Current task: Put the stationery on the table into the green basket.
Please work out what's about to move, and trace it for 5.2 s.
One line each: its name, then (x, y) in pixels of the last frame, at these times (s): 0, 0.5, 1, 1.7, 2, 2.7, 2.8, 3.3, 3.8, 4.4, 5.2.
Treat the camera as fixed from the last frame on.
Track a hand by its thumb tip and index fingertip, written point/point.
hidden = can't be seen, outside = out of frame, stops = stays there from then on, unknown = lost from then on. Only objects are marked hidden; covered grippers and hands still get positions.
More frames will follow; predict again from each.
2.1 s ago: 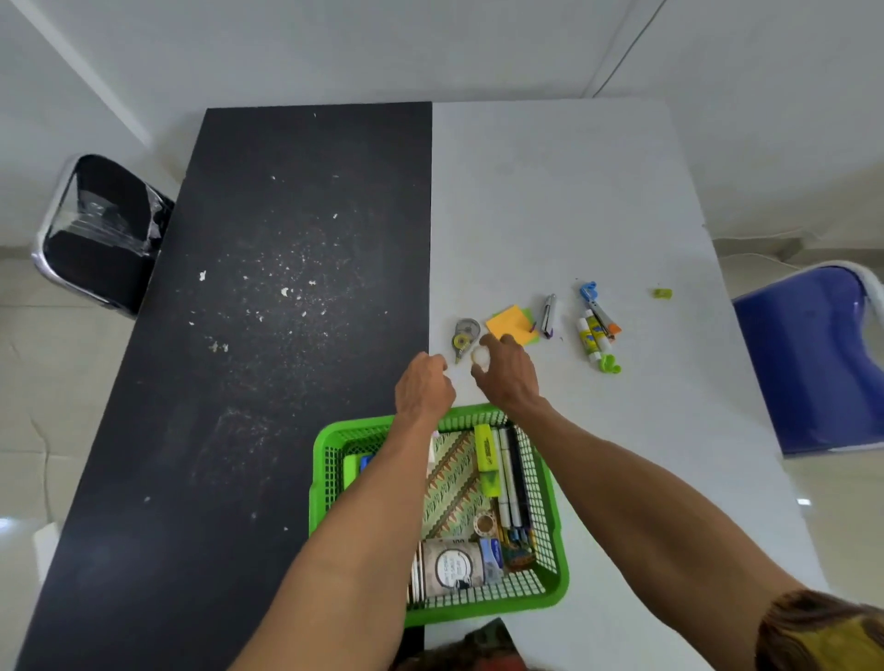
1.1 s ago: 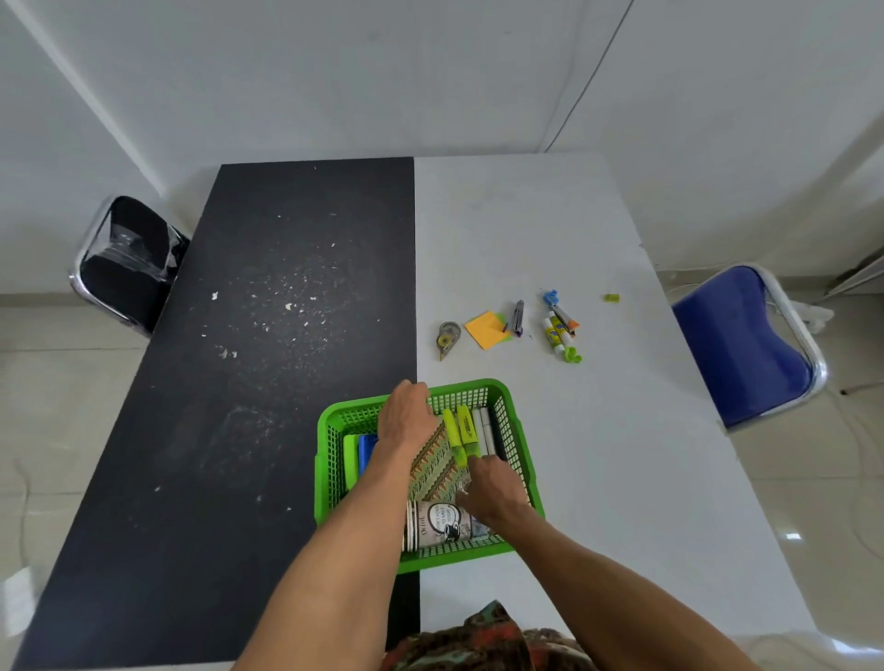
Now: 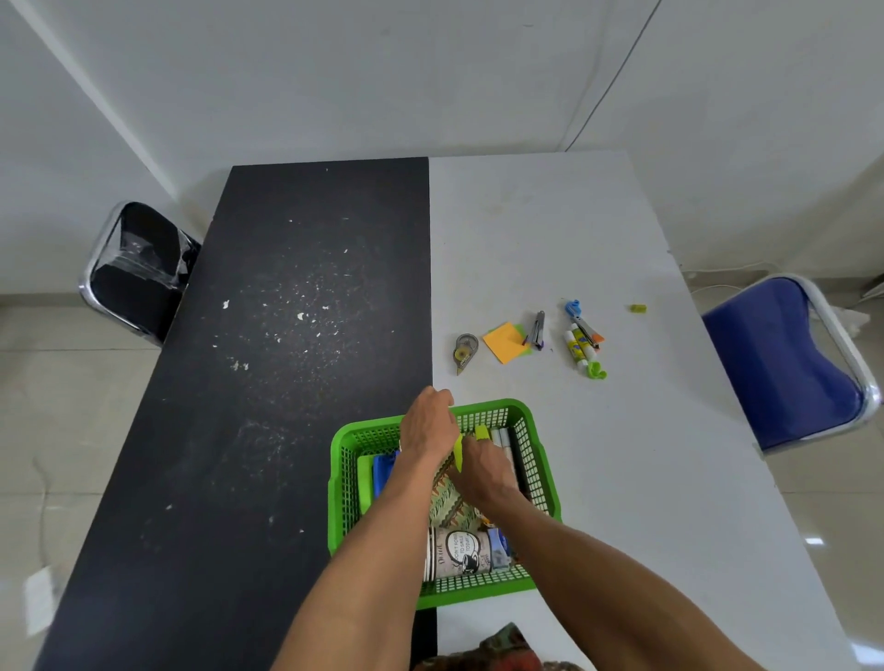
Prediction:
yellow highlighter: (459, 451) (469, 442) (482, 437) (484, 438) (488, 444) stops
orange sticky note pad: (506, 342) (506, 342) (506, 342) (506, 342) (506, 342) (502, 337) (501, 339) (507, 326) (459, 373) (430, 415) (462, 442)
left hand: (446, 407)/(448, 399) (443, 399)/(445, 389) (444, 404)/(446, 394) (447, 404)/(450, 394) (459, 387)/(461, 378) (449, 361)/(454, 361) (448, 361)/(453, 362) (446, 358)/(451, 357) (470, 357)/(455, 360) (411, 427)/(413, 423) (418, 424)/(424, 407)
right hand: (459, 463)/(466, 450) (474, 459)/(480, 434) (485, 451)/(489, 435) (481, 448)/(492, 439) (490, 389)/(501, 392) (506, 357)/(504, 352) (509, 356)/(505, 353) (514, 337)/(516, 337) (468, 410)/(473, 407) (456, 439)/(457, 431) (489, 449)/(485, 436)

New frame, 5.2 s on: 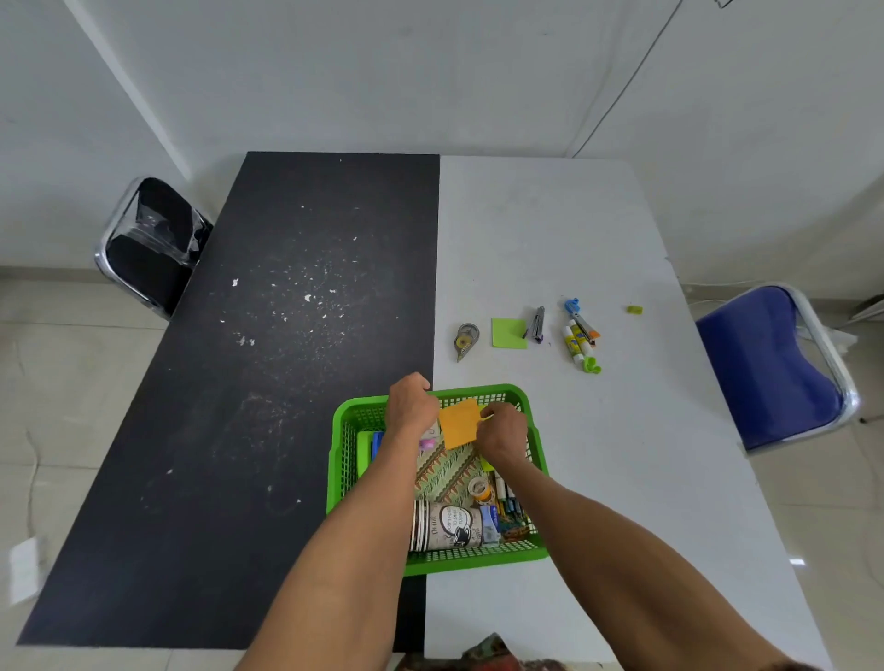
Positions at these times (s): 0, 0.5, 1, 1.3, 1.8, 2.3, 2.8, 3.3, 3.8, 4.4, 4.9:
green sticky note pad: (508, 333) (508, 333) (508, 333) (508, 333) (508, 333) (508, 333) (508, 333) (507, 334) (506, 330) (473, 329) (457, 401)
left hand: (420, 400)/(426, 385) (410, 394)/(416, 381) (413, 392)/(417, 379) (413, 392)/(417, 380) (414, 392)/(418, 381) (418, 389)/(422, 379) (452, 348)/(459, 341) (452, 341)/(458, 343) (449, 340)/(458, 342) (473, 323)/(471, 333) (432, 400)/(430, 400)
right hand: (487, 429)/(483, 417) (493, 440)/(482, 439) (487, 437)/(476, 440) (488, 439)/(477, 443) (481, 447)/(476, 437) (472, 438)/(467, 425) (518, 350)/(517, 344) (498, 340)/(502, 337) (506, 334)/(507, 337) (482, 360)/(486, 361) (478, 415)/(479, 405)

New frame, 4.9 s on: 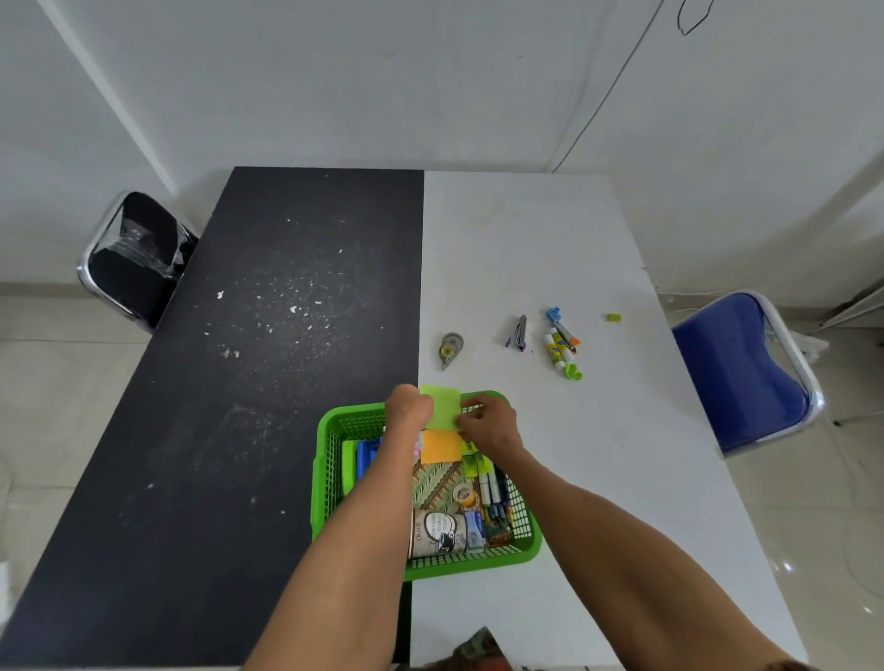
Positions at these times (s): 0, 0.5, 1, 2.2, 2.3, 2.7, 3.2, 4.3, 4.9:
green sticky note pad: (441, 408) (451, 433) (442, 439) stops
purple and silver stapler: (519, 332) (519, 332) (519, 332) (519, 332) (519, 332) (519, 332) (519, 332) (489, 351) (427, 475)
left hand: (416, 407)/(414, 407) (412, 423)/(416, 430) (402, 417)/(412, 424) (408, 406)/(419, 416) (414, 393)/(428, 400) (449, 357)/(456, 353) (462, 342)/(467, 338) (424, 335)/(428, 329) (400, 362)/(404, 355)
right hand: (460, 421)/(462, 411) (482, 436)/(471, 426) (461, 442)/(459, 445) (461, 445)/(453, 444) (460, 433)/(452, 440) (497, 362)/(490, 361) (529, 337)/(524, 338) (497, 348)/(499, 344) (430, 474)/(440, 475)

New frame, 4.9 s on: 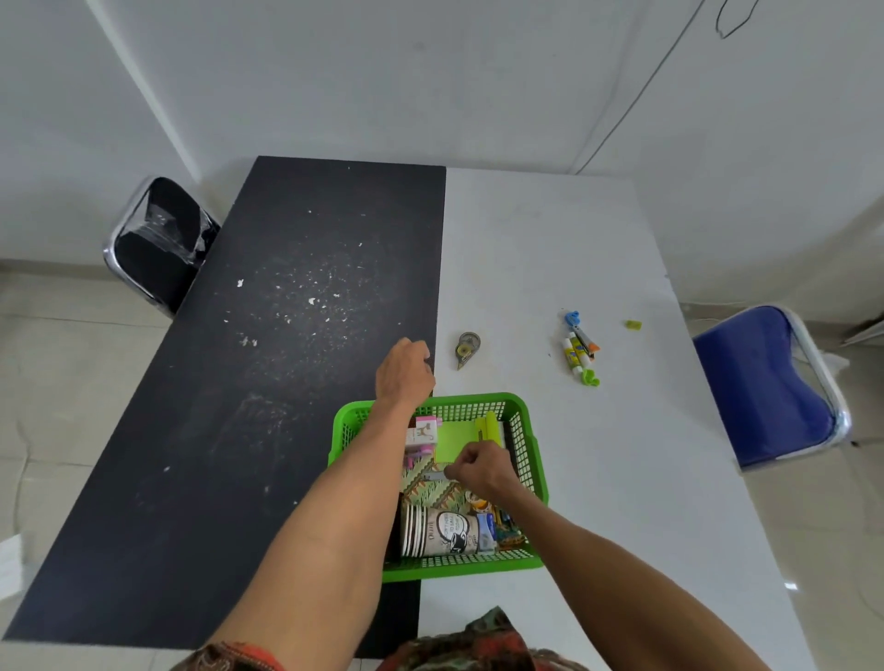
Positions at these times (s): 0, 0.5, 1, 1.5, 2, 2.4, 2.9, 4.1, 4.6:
purple and silver stapler: (442, 475) (438, 489) (440, 490) (450, 466) (447, 466) (462, 450) (467, 429) (469, 422) (473, 434)
left hand: (420, 360)/(425, 353) (416, 354)/(420, 348) (416, 340)/(420, 334) (423, 336)/(427, 331) (431, 331)/(435, 327) (431, 346)/(436, 342) (428, 354)/(431, 352) (445, 353)/(448, 346) (497, 332)/(501, 328)
right hand: (446, 475)/(455, 476) (444, 489)/(455, 491) (457, 487)/(456, 490) (456, 471)/(466, 472) (463, 467)/(461, 472) (473, 466)/(469, 468) (469, 437)/(470, 431) (471, 425)/(466, 425) (568, 332)/(565, 332)

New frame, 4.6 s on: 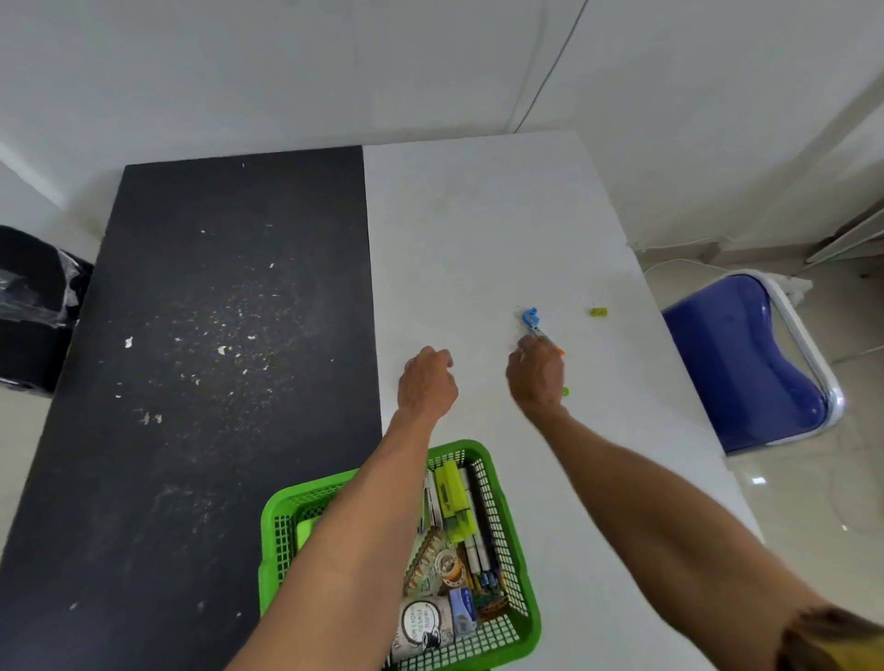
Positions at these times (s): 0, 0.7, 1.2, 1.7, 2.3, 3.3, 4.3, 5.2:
orange and silver stapler: (546, 338) (554, 323) (481, 401) (440, 490) (429, 486) (431, 485) (435, 498) (435, 498)
left hand: (442, 369)/(447, 360) (433, 369)/(441, 361) (409, 398)/(411, 387) (380, 441)/(383, 429) (376, 441)/(379, 428) (387, 438)/(387, 422) (393, 392)/(393, 386) (367, 388)/(368, 381)
right hand: (525, 354)/(522, 352) (560, 333)/(562, 337) (475, 418)/(491, 425) (427, 507)/(445, 501) (418, 510)/(431, 484) (419, 502)/(436, 485) (432, 395)/(408, 362) (408, 405)/(421, 384)

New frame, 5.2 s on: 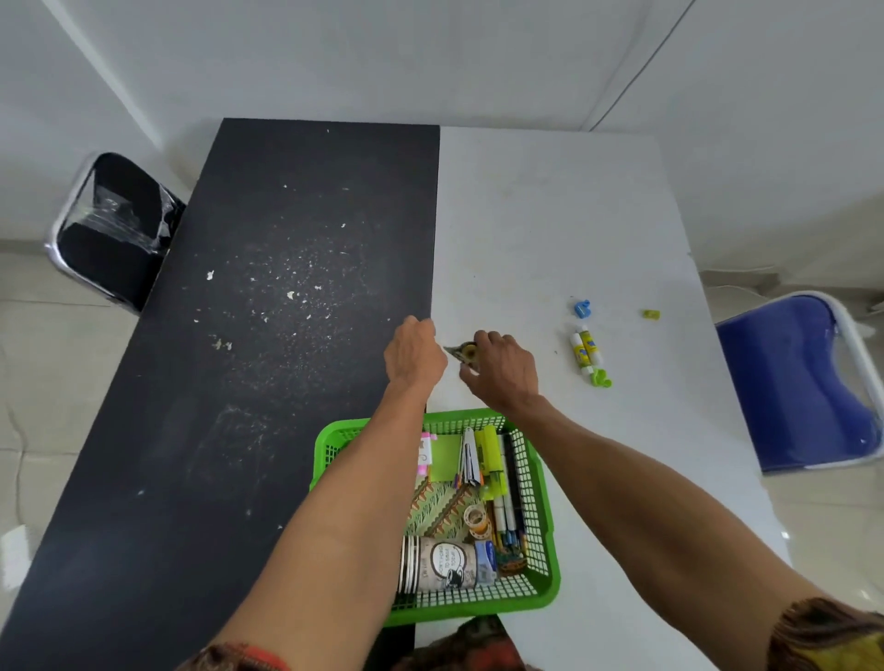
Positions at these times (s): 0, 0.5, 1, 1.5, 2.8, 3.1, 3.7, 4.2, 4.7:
grey correction tape dispenser: (467, 354) (424, 511) (420, 520) (419, 518) (448, 531) stops
pair of yellow and white glue sticks: (587, 351) (587, 351) (587, 351) (587, 351) (587, 351) (587, 351) (585, 343) (559, 336) (525, 375)
left hand: (430, 341)/(430, 336) (412, 382)/(413, 372) (390, 388)/(393, 379) (393, 386)/(395, 378) (470, 364)/(471, 351) (487, 355)/(491, 346) (491, 360)/(495, 354) (466, 338)/(468, 329) (433, 366)/(433, 359)
right hand: (465, 363)/(478, 346) (416, 538)/(418, 501) (439, 519)/(423, 508) (436, 528)/(413, 506) (517, 390)/(501, 377) (572, 363)/(568, 352) (584, 357)/(591, 347) (556, 351)/(561, 340) (519, 398)/(526, 385)

